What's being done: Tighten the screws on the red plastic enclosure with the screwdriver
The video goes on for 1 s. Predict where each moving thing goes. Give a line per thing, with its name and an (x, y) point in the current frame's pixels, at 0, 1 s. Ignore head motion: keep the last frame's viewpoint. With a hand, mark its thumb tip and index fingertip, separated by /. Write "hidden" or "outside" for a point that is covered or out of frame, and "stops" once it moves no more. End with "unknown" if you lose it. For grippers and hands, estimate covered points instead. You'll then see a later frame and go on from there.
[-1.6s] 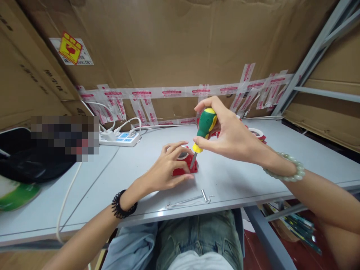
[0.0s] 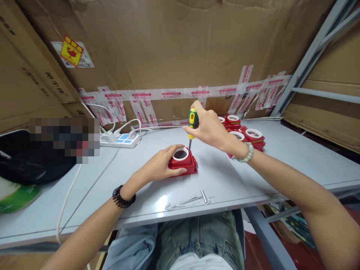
right hand: (185, 126)/(190, 114) (188, 125)/(185, 121)

